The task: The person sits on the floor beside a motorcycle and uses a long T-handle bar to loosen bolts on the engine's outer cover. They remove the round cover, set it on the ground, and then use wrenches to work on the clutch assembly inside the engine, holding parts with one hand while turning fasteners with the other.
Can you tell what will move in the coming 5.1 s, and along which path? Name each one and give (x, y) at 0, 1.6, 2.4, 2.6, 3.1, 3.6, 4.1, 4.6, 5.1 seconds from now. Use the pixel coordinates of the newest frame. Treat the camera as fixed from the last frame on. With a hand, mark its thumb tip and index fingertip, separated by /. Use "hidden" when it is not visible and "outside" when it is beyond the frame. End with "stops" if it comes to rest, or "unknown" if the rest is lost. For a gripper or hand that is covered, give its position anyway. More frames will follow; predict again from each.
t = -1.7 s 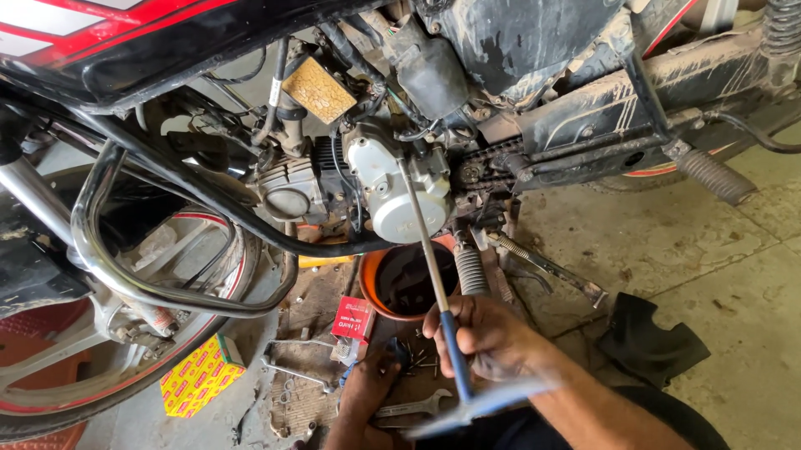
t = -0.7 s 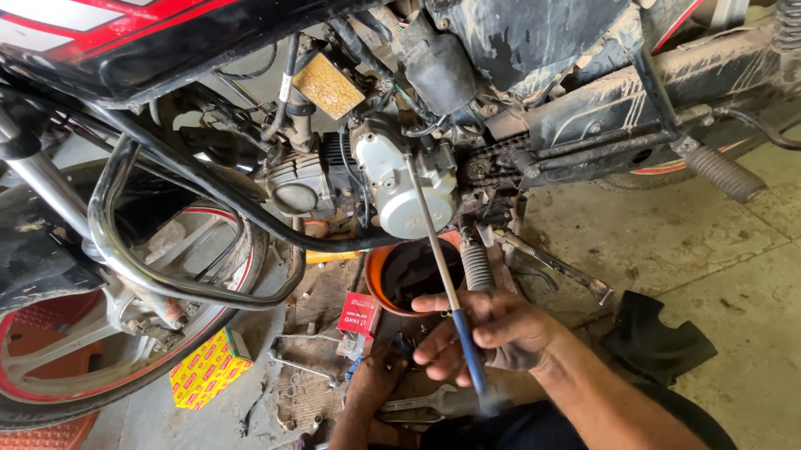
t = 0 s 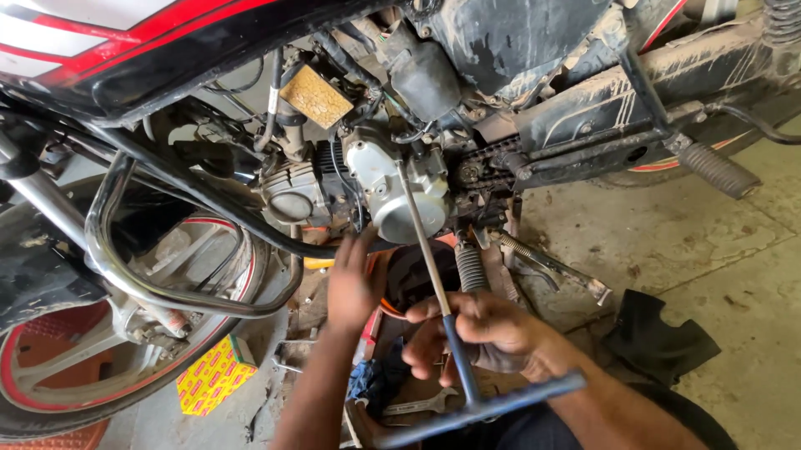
T-handle socket wrench with blue grip: (438, 290) (387, 410) (469, 367) (550, 282) (568, 239) (560, 241) (565, 254) (537, 275) (631, 330)
left hand: (384, 257)/(373, 232) (391, 303)/(391, 298) (410, 286)/(413, 280) (380, 232)/(418, 225) (369, 207)/(422, 210) (370, 212)/(420, 215) (372, 215)/(418, 220) (375, 224)/(410, 228) (412, 288)/(396, 291)
right hand: (465, 322)/(423, 319) (416, 436)/(396, 430) (538, 435)/(522, 395) (578, 362)/(580, 310) (592, 326)/(588, 286) (572, 328)/(569, 277) (571, 321)/(581, 276) (569, 339)/(565, 292) (655, 408)/(661, 359)

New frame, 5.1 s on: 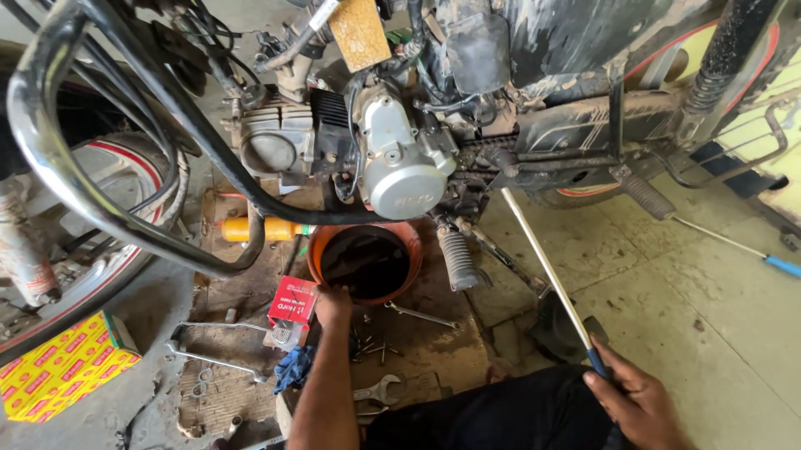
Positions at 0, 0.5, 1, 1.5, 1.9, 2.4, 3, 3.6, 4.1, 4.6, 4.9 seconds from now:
T-handle socket wrench with blue grip: (572, 318) (590, 317) (608, 325) (608, 325) (623, 323) (612, 319) (602, 319) (560, 245) (581, 211) (567, 225) (537, 253)
left hand: (345, 282)/(323, 285) (350, 288)/(327, 283) (365, 281)/(345, 273) (355, 259)/(349, 256) (381, 264)/(381, 268) (339, 239)/(365, 225) (371, 252)/(348, 271) (368, 208)/(392, 202) (355, 190)/(395, 189) (366, 178)/(402, 185) (368, 180)/(404, 190)
right hand: (591, 380)/(592, 341) (609, 384)/(612, 344) (626, 391)/(631, 356) (625, 393)/(630, 355) (643, 396)/(648, 359) (639, 400)/(641, 359) (626, 394)/(631, 357) (581, 311)/(591, 266) (590, 293)/(603, 250) (580, 297)/(589, 254) (559, 308)/(567, 264)

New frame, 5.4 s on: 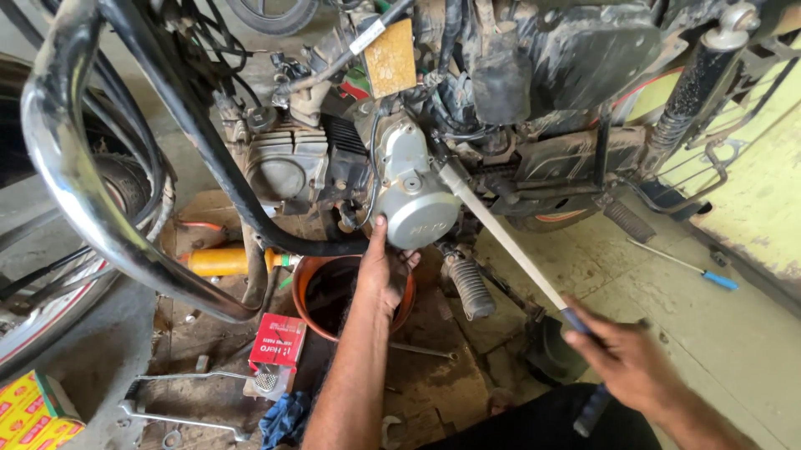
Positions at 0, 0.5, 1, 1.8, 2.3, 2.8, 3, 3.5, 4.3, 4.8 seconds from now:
round silver engine cover: (416, 190) (416, 190) (414, 191) (406, 194) (408, 189) (408, 193) (409, 192) (422, 207) (493, 205) (494, 211)
left hand: (378, 214)/(399, 222) (380, 215)/(398, 222) (376, 216)/(394, 223) (381, 220)/(402, 225) (383, 219)/(402, 223) (386, 220)/(404, 222) (386, 221)/(406, 224) (408, 236)/(420, 235) (508, 281)/(436, 257) (514, 290)/(440, 258)
right hand: (568, 336)/(568, 291) (574, 336)/(574, 295) outside/(670, 436) (392, 185)/(449, 156) (394, 183)/(437, 161) (399, 190)/(444, 162) (396, 185)/(442, 155) (416, 207)/(450, 178) (514, 205)/(497, 179) (526, 208)/(509, 182)

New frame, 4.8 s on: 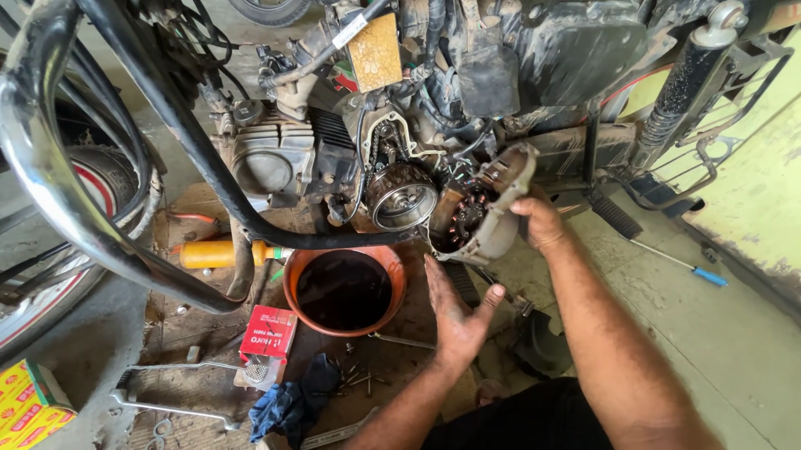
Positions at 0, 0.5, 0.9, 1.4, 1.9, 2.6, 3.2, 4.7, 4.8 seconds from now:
round silver engine cover: (484, 207) (488, 201) (493, 204) (488, 210) (488, 211) (490, 215) (522, 207) stops
black rubber wiring boot: (489, 82) (489, 82) (489, 82) (489, 82) (489, 82) (489, 82) (489, 82) (520, 55) (520, 53)
black-sleeved stator wire bundle: (476, 141) (476, 141) (476, 141) (476, 141) (476, 145) (482, 139) (501, 118) hidden hidden
left hand: (502, 290)/(427, 256) (473, 264)/(425, 233) (467, 258)/(431, 223) (471, 259)/(429, 226) (475, 259)/(430, 226) (477, 262)/(431, 228) (500, 259)/(459, 209) (540, 84)/(456, 46) (533, 78)/(456, 40)
right hand: (517, 205)/(500, 177) (500, 198)/(487, 163) (512, 196)/(504, 162) (524, 197)/(537, 178) (451, 169)/(465, 176) (463, 166)/(471, 163) (507, 116)/(517, 104) (483, 141)/(498, 114) (484, 140)/(490, 120)

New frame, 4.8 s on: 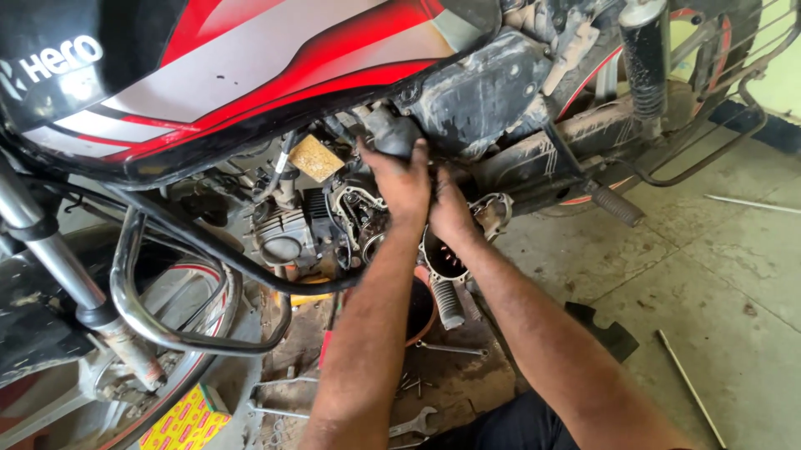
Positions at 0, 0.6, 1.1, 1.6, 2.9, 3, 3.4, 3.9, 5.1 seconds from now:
black rubber wiring boot: (397, 136) (363, 119) (368, 126) stops
white plastic wire connector: hidden (402, 158) (386, 164) (376, 155) (383, 162) (380, 164) (381, 166) (387, 170) (389, 169)
black-sleeved stator wire bundle: hidden (424, 176) (401, 192) (390, 184) (394, 182) (391, 184) (392, 188) (399, 191) (400, 188)
left hand: (425, 142)/(357, 137) (365, 118)/(312, 120) (388, 177)/(386, 170) (385, 174)/(381, 162) (384, 175)/(386, 168) (379, 174)/(384, 168) (382, 176)/(386, 167) (385, 175)/(394, 171) (391, 182)/(389, 163)
right hand: (421, 188)/(426, 168) (421, 182)/(423, 176) (412, 196)/(404, 187) (399, 186)/(397, 168) (394, 191)/(394, 168) (394, 192)/(392, 170) (396, 195)/(394, 171) (403, 196)/(404, 174) (398, 193)/(397, 188)

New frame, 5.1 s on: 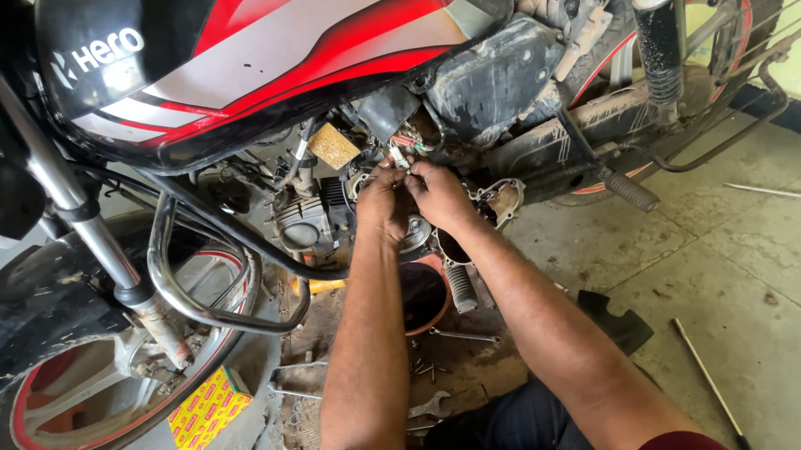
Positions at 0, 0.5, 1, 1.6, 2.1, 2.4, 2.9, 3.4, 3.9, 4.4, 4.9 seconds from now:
white plastic wire connector: (398, 157) (398, 161) (377, 154) (397, 153) (394, 151) (394, 150) (389, 152) (380, 157) (390, 154) (391, 153) (385, 153)
black-sleeved stator wire bundle: (409, 176) (409, 180) (432, 192) (435, 169) (427, 162) (421, 168) (436, 171) (425, 161) (428, 149) (430, 149) (447, 161)
left hand: (400, 170)/(398, 151) (397, 169)/(403, 158) (395, 170)/(389, 150) (422, 145)/(404, 139) (409, 133)/(405, 138) (410, 135)/(411, 144) (413, 145)/(404, 137) (405, 147)/(384, 147) (414, 145)/(396, 142) (414, 147)/(395, 145) (406, 145)/(398, 137)
right hand: (408, 181)/(406, 176) (412, 183)/(414, 184) (426, 217)/(435, 204) (450, 169)/(443, 169) (434, 160)/(430, 161) (420, 178)/(424, 189) (440, 197)/(443, 197) (434, 166)/(430, 164) (428, 153)/(422, 163) (425, 162)/(422, 165) (458, 164)/(459, 169)

